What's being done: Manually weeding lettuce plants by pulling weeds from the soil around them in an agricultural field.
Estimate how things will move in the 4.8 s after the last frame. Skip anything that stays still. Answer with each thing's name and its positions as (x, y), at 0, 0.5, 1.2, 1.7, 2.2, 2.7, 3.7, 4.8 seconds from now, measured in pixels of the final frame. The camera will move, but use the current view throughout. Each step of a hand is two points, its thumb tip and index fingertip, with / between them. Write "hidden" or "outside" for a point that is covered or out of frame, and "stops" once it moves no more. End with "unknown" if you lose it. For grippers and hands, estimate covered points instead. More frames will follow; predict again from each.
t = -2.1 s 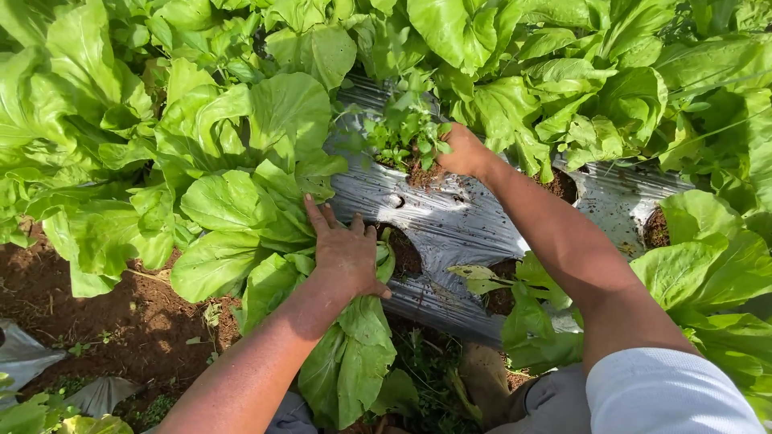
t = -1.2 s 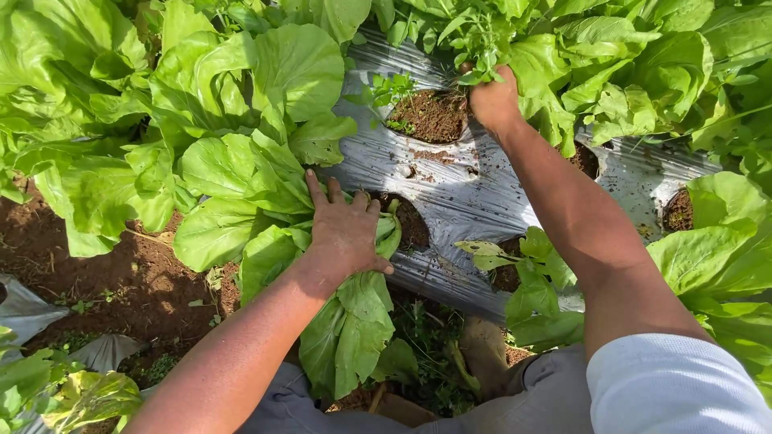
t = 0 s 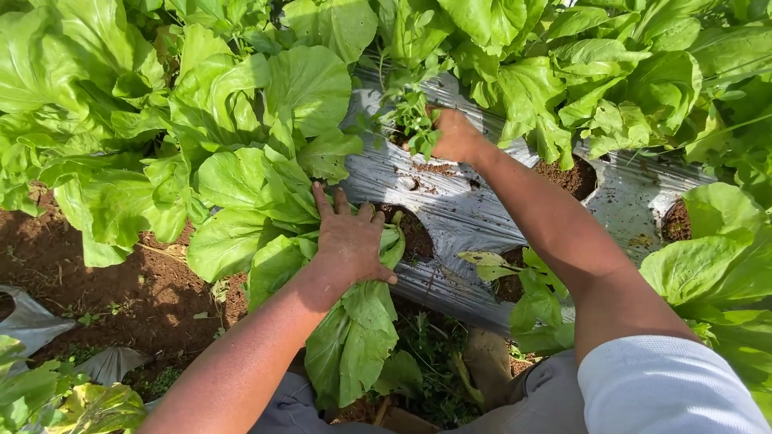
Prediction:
bunch of small-leaved weeds: (410, 108) (399, 117) (394, 130) (405, 119) (403, 115) (441, 161) hidden hidden
left hand: (398, 282)/(378, 218) (395, 282)/(376, 218) (394, 283)/(377, 218) (397, 282)/(378, 219) (395, 283)/(377, 220) (395, 283)/(378, 219) (402, 280)/(409, 217) (364, 187)/(345, 175)
right hand: (422, 146)/(435, 128) (409, 141)/(412, 125) (420, 138)/(416, 122) (432, 148)/(426, 135) (422, 146)/(429, 130) (454, 232)/(448, 206) (529, 209)/(543, 211) (422, 176)/(410, 158)

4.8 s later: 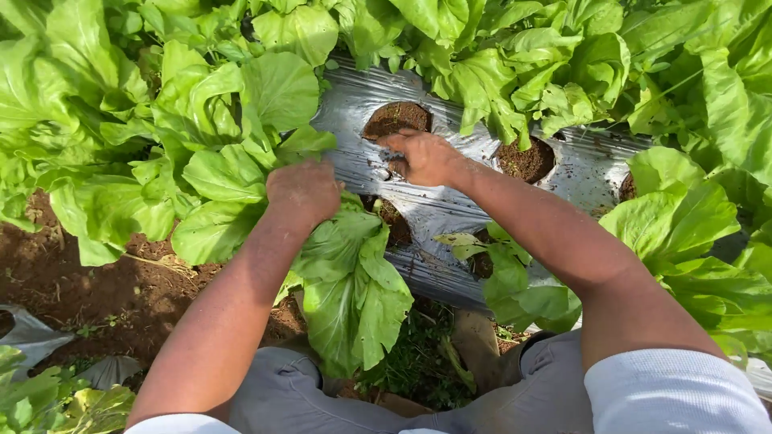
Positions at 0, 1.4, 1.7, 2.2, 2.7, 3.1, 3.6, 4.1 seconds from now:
left hand: (343, 179)/(326, 171) (300, 230)/(266, 178) (278, 220)/(290, 179) (272, 220)/(278, 192) (275, 222)/(279, 195) (273, 225)/(275, 199) (269, 228)/(267, 201) (271, 225)/(267, 199)
right hand: (395, 165)/(383, 149) (288, 290)/(255, 293) (281, 273)/(259, 277) (314, 163)/(313, 156) (326, 206)/(325, 204) (307, 165)/(311, 158) (298, 201)/(296, 199) (312, 149)/(299, 147)

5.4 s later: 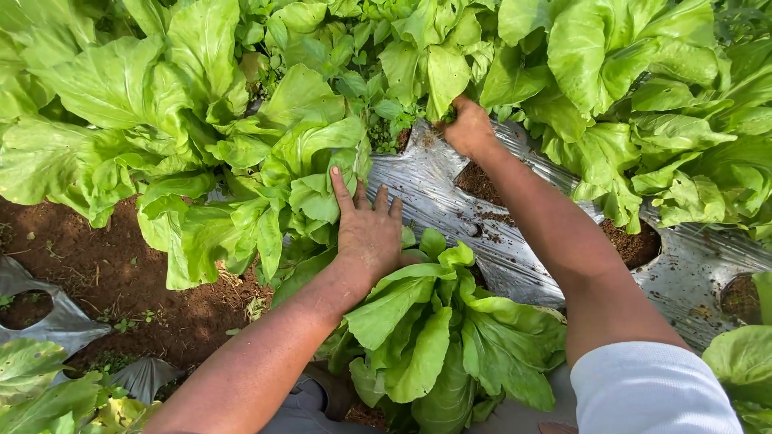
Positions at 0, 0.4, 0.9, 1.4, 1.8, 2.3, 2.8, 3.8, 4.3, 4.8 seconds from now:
bunch of leafy weeds with roots: (392, 115) (392, 115) (381, 126) (364, 124) (380, 109) (363, 105) (405, 74) (392, 81) (352, 119) (326, 99)
left hand: (419, 258)/(397, 203) (415, 251)/(391, 187) (376, 231)/(354, 180) (347, 203)/(343, 180) (344, 227)/(345, 200) (344, 226)/(346, 204) (338, 223)/(352, 199) (335, 235)/(340, 205) (334, 222)/(337, 199) (334, 227)/(327, 207)
right hand: (436, 129)/(443, 123) (398, 119)/(411, 121) (413, 143)/(411, 120) (382, 148)/(372, 143) (393, 135)/(404, 111) (379, 131)/(375, 128) (415, 135)/(414, 111) (433, 124)/(432, 91) (395, 147)/(384, 123) (352, 121)/(345, 107)

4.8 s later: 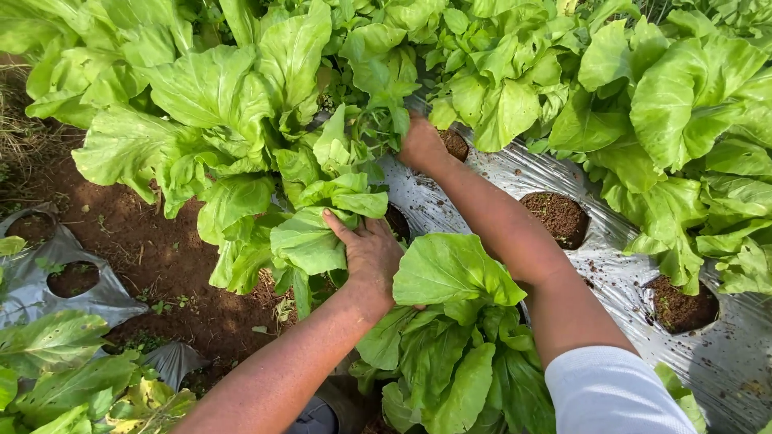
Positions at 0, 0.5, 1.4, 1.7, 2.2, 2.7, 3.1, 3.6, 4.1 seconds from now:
bunch of leafy weeds with roots: (384, 118) (401, 113) (405, 161) (373, 185) (387, 160) (360, 197) (361, 207) (448, 165) (498, 218)
left hand: (380, 247)/(375, 226) (379, 248)/(372, 231) (415, 314)/(373, 231) (414, 319)/(372, 233) (415, 314)/(369, 238) (415, 320)/(369, 239) (406, 318)/(370, 237) (409, 306)/(389, 226) (368, 297)/(351, 259)
right hand: (405, 142)/(400, 128) (414, 136)/(412, 127) (445, 175)/(438, 163) (400, 201)/(395, 192) (393, 176)/(395, 172) (363, 211)/(378, 193) (374, 214)/(387, 199) (486, 202)/(482, 183) (463, 241)/(475, 196)

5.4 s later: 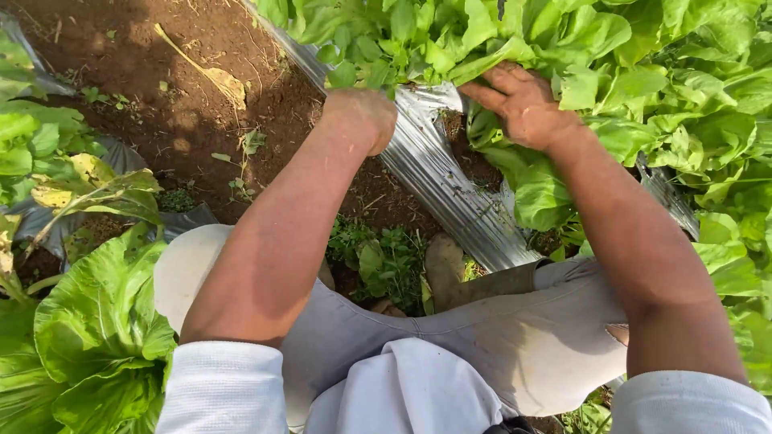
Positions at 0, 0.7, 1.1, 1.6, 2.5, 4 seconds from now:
bunch of weeds with a lettuce leaf: (356, 66) (387, 58) (384, 88) (379, 75) (344, 84) hidden
left hand: (357, 141)/(370, 133) (433, 97)/(470, 66) (426, 54)/(430, 49) (450, 17)/(443, 32) (396, 82)/(391, 85) (396, 43)/(392, 36)
right hand: (500, 104)/(460, 87) (513, 109)/(504, 97) (504, 105)/(482, 99) (432, 83)/(415, 75) (449, 46)/(412, 30) (444, 67)/(413, 34)

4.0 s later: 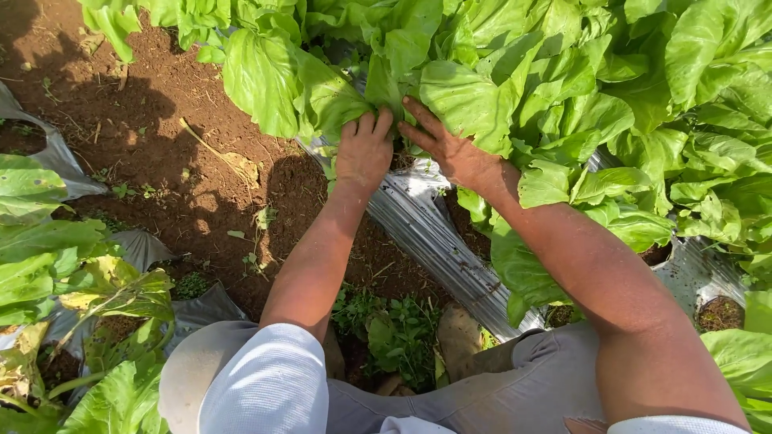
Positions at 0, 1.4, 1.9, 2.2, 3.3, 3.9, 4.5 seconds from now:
bunch of weeds with a lettuce leaf: hidden (370, 237) (340, 189) (345, 197) (324, 177) (332, 210) (383, 274)
left hand: (387, 133)/(382, 128) (399, 182)/(390, 192) (384, 152)/(379, 136) (385, 158)/(382, 151) (362, 137)/(360, 139) (392, 166)/(379, 173) (419, 214)/(409, 209)
right hand: (436, 152)/(401, 127) (397, 174)/(373, 128) (400, 181)/(377, 130) (405, 177)/(385, 122) (440, 184)/(412, 113) (419, 149)/(390, 121) (416, 133)/(401, 117)

